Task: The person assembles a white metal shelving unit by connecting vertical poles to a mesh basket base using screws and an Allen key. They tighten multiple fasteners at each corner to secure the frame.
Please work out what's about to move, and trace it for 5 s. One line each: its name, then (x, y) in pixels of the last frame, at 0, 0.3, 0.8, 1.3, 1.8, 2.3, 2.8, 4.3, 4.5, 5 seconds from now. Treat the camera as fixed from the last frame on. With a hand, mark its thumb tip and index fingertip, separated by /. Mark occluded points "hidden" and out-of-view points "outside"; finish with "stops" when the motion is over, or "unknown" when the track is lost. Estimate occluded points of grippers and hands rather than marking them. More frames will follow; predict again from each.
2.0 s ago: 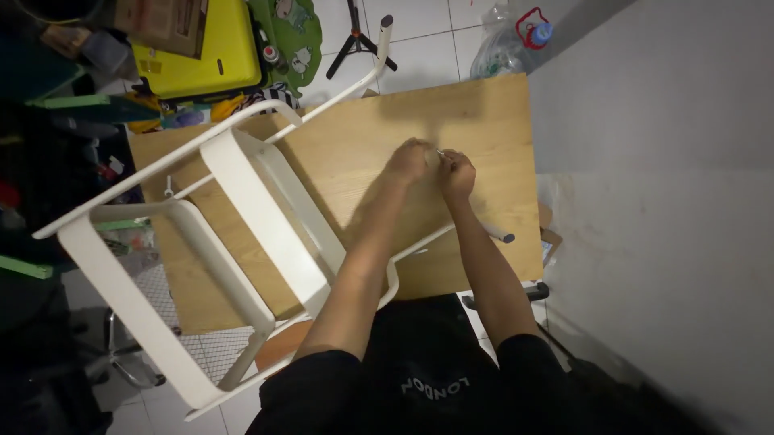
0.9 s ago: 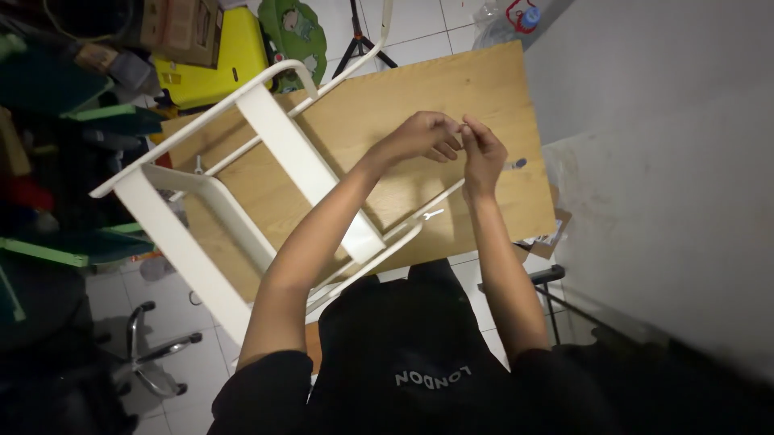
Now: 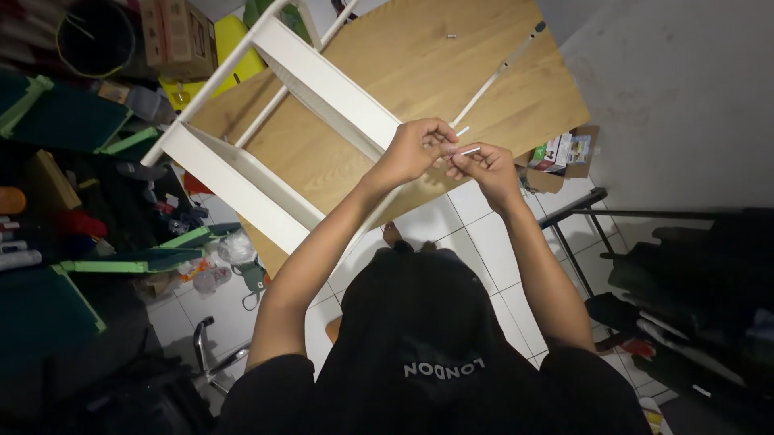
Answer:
white metal shelving unit with mesh baskets: (302, 127) (302, 127) (302, 127) (302, 127) (302, 127) (302, 127) (302, 127) (320, 180) (321, 176) (293, 185)
small silver wrench: (462, 132) (462, 132) (462, 132) (462, 132) (462, 132) (488, 131) (478, 191) hidden hidden hidden
metal Allen key: (472, 152) (473, 168) (452, 183) (449, 182) (490, 197) (536, 214) (528, 199) (475, 167) hidden hidden
small silver screw: (450, 153) (455, 173) (436, 184) (434, 187) (446, 183) hidden hidden hidden hidden hidden
left hand: (455, 146)/(452, 140) (448, 187)/(443, 177) (427, 195)/(418, 191) (431, 189)/(419, 196) (432, 198)/(424, 195) (500, 165)/(484, 140) (466, 208)/(471, 203) (377, 145)/(338, 170) (372, 136)/(324, 151) (341, 157)/(294, 187)
right hand: (456, 157)/(452, 155) (462, 174)/(458, 174) (441, 182)/(438, 185) (438, 183)/(437, 188) (456, 183)/(449, 184) (524, 210)/(518, 206) (516, 198)/(511, 194) (457, 145)/(465, 153) (441, 149)/(447, 158) (434, 108)/(437, 120)

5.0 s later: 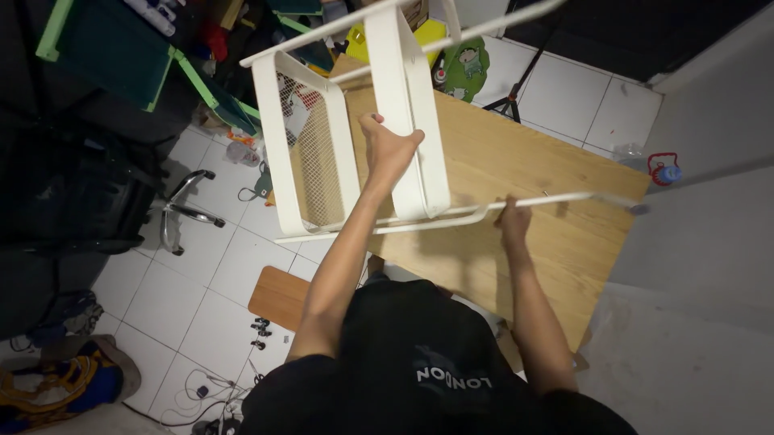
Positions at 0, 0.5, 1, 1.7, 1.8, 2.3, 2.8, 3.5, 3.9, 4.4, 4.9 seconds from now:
white metal shelving unit with mesh baskets: (381, 127) (361, 90) (360, 108) (354, 114) (376, 130) stops
small silver wrench: hidden hidden hidden hidden hidden (363, 121) (412, 159) (497, 182) (469, 150) (442, 119) (471, 111)
metal Allen key: hidden hidden hidden hidden hidden hidden (440, 186) (543, 198) (559, 180) (525, 141) hidden
small silver screw: hidden hidden hidden hidden hidden hidden (426, 183) (516, 199) (532, 174) (508, 141) (508, 128)
left hand: (420, 131)/(378, 116) (323, 121)/(297, 117) (334, 159)/(317, 156) (307, 190)/(315, 203) (293, 177)/(299, 194) (373, 136)/(387, 145) (413, 176)/(422, 173) (504, 198)/(510, 188) (492, 160)/(500, 147) (454, 126)/(456, 123) (480, 117)/(481, 116)
right hand: (510, 194)/(503, 203) (557, 47)/(560, 51) (471, 11)/(476, 18) (457, 39)/(478, 20) (469, 62)/(493, 41) (442, 145)/(446, 134) (450, 182)/(451, 175) (527, 202)/(537, 181) (542, 177)/(538, 169) (511, 140)/(509, 141) (509, 132)/(512, 132)

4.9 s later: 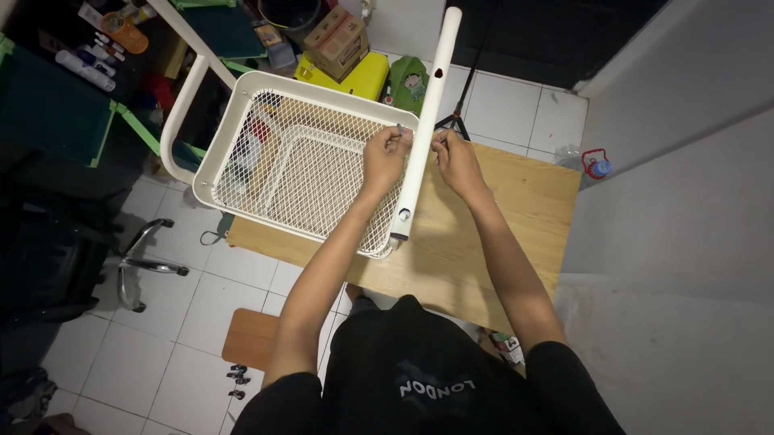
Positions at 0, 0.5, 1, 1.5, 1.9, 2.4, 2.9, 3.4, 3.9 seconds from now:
small silver screw: (434, 140) (440, 135) (446, 130) (452, 126) (448, 128) (443, 131) (438, 130) (433, 129) (446, 132)
left hand: (408, 134)/(409, 132) (409, 127)/(411, 127) (411, 130)/(413, 137) (417, 116)/(421, 118) (423, 119)/(420, 126) (420, 115)/(424, 113) (421, 119)/(425, 117) (425, 122)/(425, 119) (429, 120)/(433, 121)
right hand: (435, 144)/(438, 144) (436, 145)/(436, 143) (439, 140)/(436, 138) (443, 127)/(441, 125) (448, 129)/(443, 122) (445, 135)/(443, 126) (441, 135)/(439, 127) (441, 134)/(438, 130) (443, 135)/(442, 135)

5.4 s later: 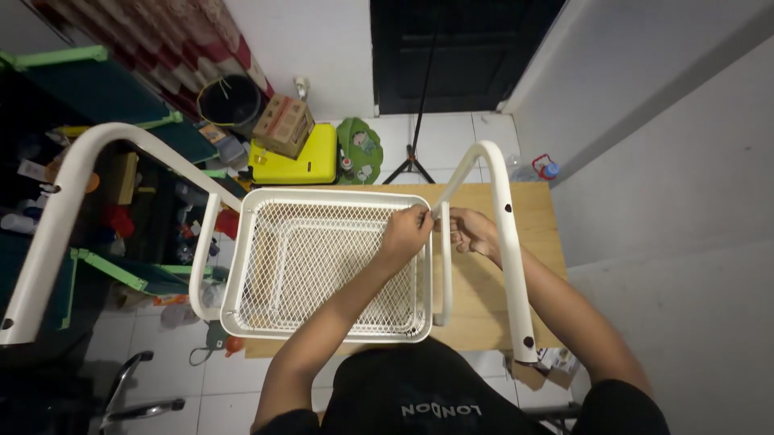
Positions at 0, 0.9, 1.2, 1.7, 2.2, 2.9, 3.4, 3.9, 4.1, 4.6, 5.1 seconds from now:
metal Allen key: (453, 232) (453, 218) (448, 217) (449, 221) stops
right hand: (444, 211)/(438, 224) (442, 214)/(444, 223) (447, 226)/(440, 230) (446, 228)/(432, 227) (440, 213)/(435, 224) (448, 232)/(443, 221) (445, 219)/(441, 223) (444, 218)/(440, 224) (443, 218)/(441, 227) (447, 219)/(438, 220) (442, 228)/(432, 220)

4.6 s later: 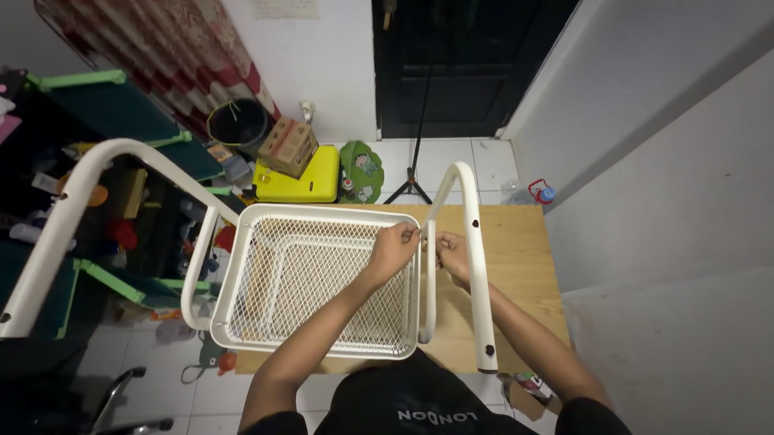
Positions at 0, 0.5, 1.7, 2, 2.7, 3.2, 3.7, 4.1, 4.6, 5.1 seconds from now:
metal Allen key: (439, 245) (436, 244) (442, 234) (444, 236) (444, 234) (441, 252) (442, 242) (443, 241) (455, 235) (445, 245)
right hand: (433, 239)/(425, 241) (428, 248)/(418, 240) (431, 232)/(422, 230) (437, 234)/(429, 229) (436, 239)/(430, 236) (431, 252)/(430, 232) (437, 251)/(433, 254) (433, 240)/(428, 237) (450, 236)/(440, 243) (441, 241)/(435, 246)

